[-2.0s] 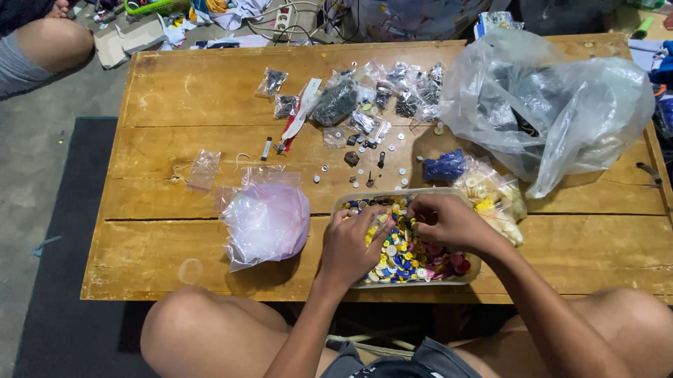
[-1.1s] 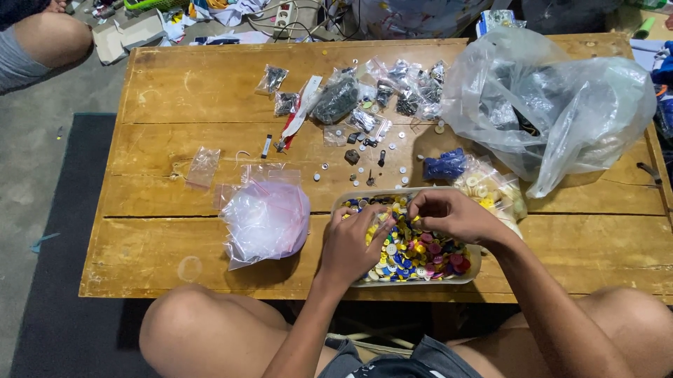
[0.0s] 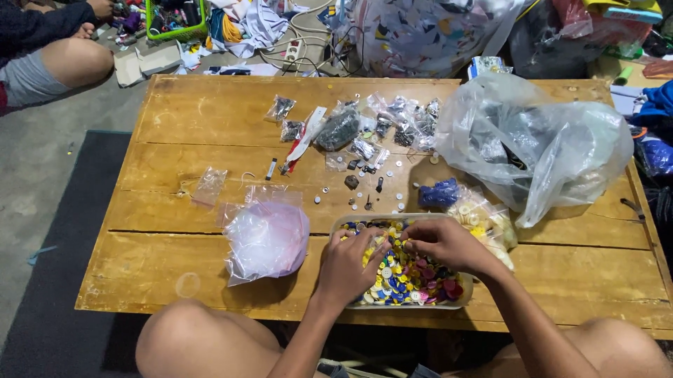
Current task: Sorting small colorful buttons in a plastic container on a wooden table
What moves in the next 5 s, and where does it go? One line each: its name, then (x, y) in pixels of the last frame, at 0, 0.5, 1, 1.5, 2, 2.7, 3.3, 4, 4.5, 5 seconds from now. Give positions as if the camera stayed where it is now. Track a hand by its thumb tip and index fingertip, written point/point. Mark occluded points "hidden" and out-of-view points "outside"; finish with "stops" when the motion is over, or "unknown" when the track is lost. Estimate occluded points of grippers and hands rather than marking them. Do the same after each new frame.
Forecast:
small clear plastic bag of yellow buttons: (373, 248) (374, 247) (385, 260) (386, 262) (388, 262) (387, 267) (382, 270) (377, 260) (372, 258) (372, 254)
left hand: (387, 249)/(383, 235) (386, 249)/(383, 235) (396, 272)/(390, 249) (395, 274)/(386, 256) (401, 273)/(385, 262) (399, 278)/(390, 259) (393, 282)/(391, 263) (401, 268)/(387, 256) (398, 259)/(387, 251) (397, 256)/(386, 250)
right hand: (409, 245)/(399, 242) (407, 247)/(398, 245) (403, 249)/(393, 247) (399, 261)/(396, 253) (406, 251)/(395, 252) (408, 266)/(395, 263) (398, 272)/(393, 265) (393, 276)/(387, 237) (397, 267)/(388, 253) (409, 225)/(397, 225)

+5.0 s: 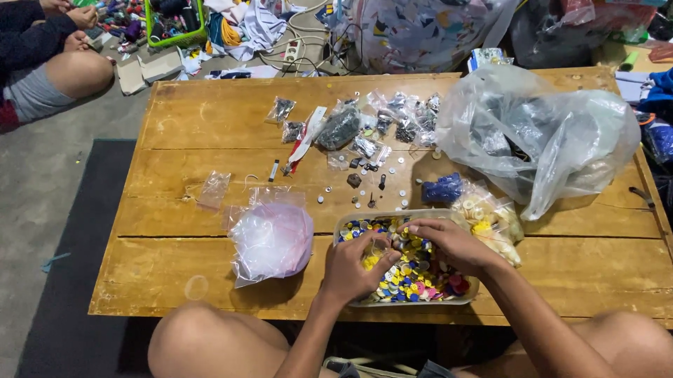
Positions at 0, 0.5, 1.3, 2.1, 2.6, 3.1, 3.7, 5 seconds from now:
small clear plastic bag of yellow buttons: (374, 253) (379, 255) (385, 259) (388, 259) (390, 261) (386, 251) (382, 251) (374, 249)
left hand: (400, 254)/(389, 249) (404, 258)/(395, 246) (406, 265)/(397, 252) (399, 268)/(392, 253) (401, 269)/(393, 253) (394, 254)/(388, 246) (390, 242)/(387, 243) (396, 247)/(385, 241)
right hand: (411, 222)/(400, 223) (420, 234)/(400, 220) (414, 246)/(408, 239) (410, 247)/(401, 241) (413, 250)/(399, 246) (427, 241)/(416, 232) (409, 263)/(398, 254) (426, 231)/(410, 218)

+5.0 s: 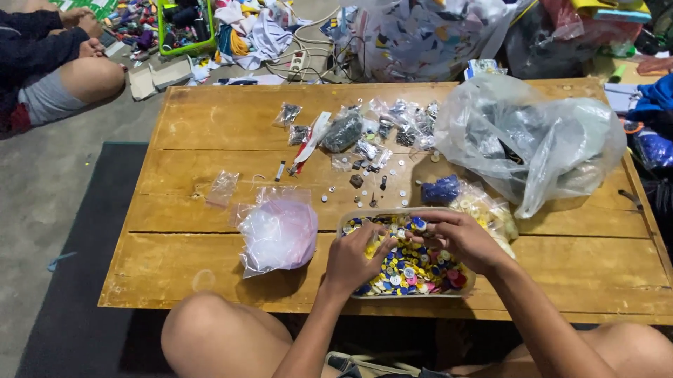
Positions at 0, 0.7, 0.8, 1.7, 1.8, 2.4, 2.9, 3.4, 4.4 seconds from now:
right hand: (424, 225)/(409, 214) (420, 229)/(407, 222) (421, 231)/(405, 222) (413, 235)/(406, 226) (414, 234)/(404, 226) (408, 247)/(398, 241) (417, 231)/(409, 224) (416, 231)/(407, 224) (405, 250)/(400, 237)

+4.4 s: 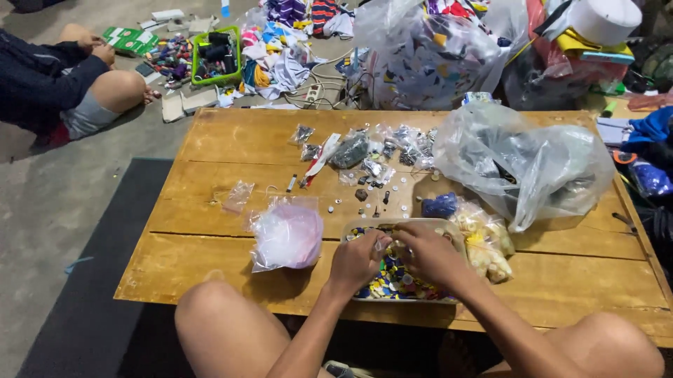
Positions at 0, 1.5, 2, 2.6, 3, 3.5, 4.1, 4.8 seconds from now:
small clear plastic bag of yellow buttons: (381, 247) (375, 250) (376, 247) (371, 248) (374, 245) (385, 252) (386, 249) (365, 243)
left hand: (387, 241)/(384, 245) (391, 245)/(382, 247) (391, 242)/(383, 242) (385, 237)/(381, 238) (385, 238)/(379, 239) (392, 261)/(385, 244) (390, 262)/(384, 247) (384, 232)/(373, 234)
right hand: (403, 255)/(398, 242) (412, 237)/(405, 238) (396, 254)/(394, 247) (386, 262)/(377, 257) (399, 238)/(391, 231) (396, 244)/(387, 237) (395, 232)/(386, 230) (379, 277)/(370, 273)

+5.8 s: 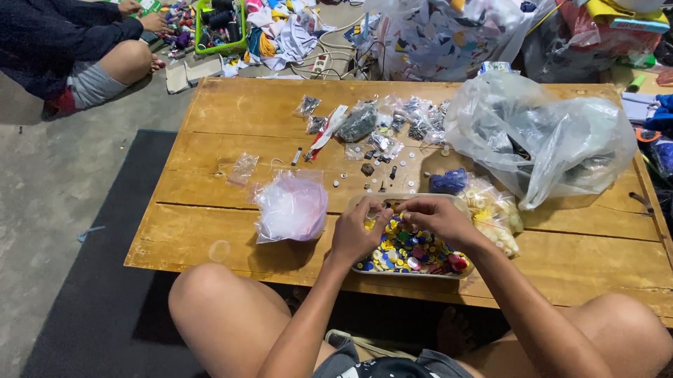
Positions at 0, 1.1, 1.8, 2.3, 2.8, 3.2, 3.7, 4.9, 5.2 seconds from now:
small clear plastic bag of yellow buttons: (373, 220) (385, 227) (387, 230) (387, 229) (382, 225) (384, 225) stops
left hand: (392, 212)/(382, 213) (398, 232)/(386, 224) (400, 233)/(388, 226) (399, 234)/(387, 224) (398, 224)/(380, 221) (398, 224)/(384, 221) (398, 227)/(384, 220) stops
right hand: (405, 217)/(396, 207) (407, 207)/(400, 195) (419, 213)/(407, 202) (413, 211)/(408, 197) (395, 237)/(392, 225) (405, 218)/(394, 209) (413, 211)/(405, 205) (421, 211)/(406, 204) (407, 221)/(399, 210)

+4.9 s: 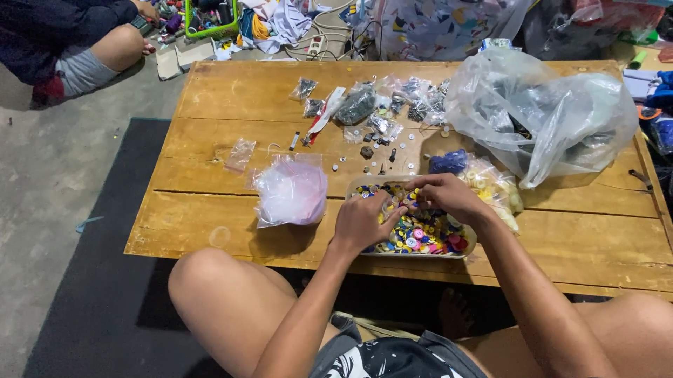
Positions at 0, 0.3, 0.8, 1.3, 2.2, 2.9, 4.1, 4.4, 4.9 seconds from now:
small clear plastic bag of yellow buttons: (387, 212) (388, 211) (390, 209) (391, 210) (386, 206) (380, 194) (385, 197) (398, 204) (400, 206)
left hand: (401, 212)/(388, 206) (400, 212)/(387, 206) (400, 214)/(386, 209) (401, 214)/(386, 210) (396, 216)/(388, 209) (396, 187)/(389, 193) (403, 192)/(392, 194) (412, 208)/(399, 203) (415, 214)/(405, 202)
right hand: (423, 193)/(407, 186) (408, 203)/(400, 192) (409, 197)/(395, 189) (410, 197)/(402, 190) (395, 203)/(386, 197) (429, 188)/(420, 187) (421, 195)/(416, 190) (425, 189)/(421, 185) (415, 193)/(406, 192)

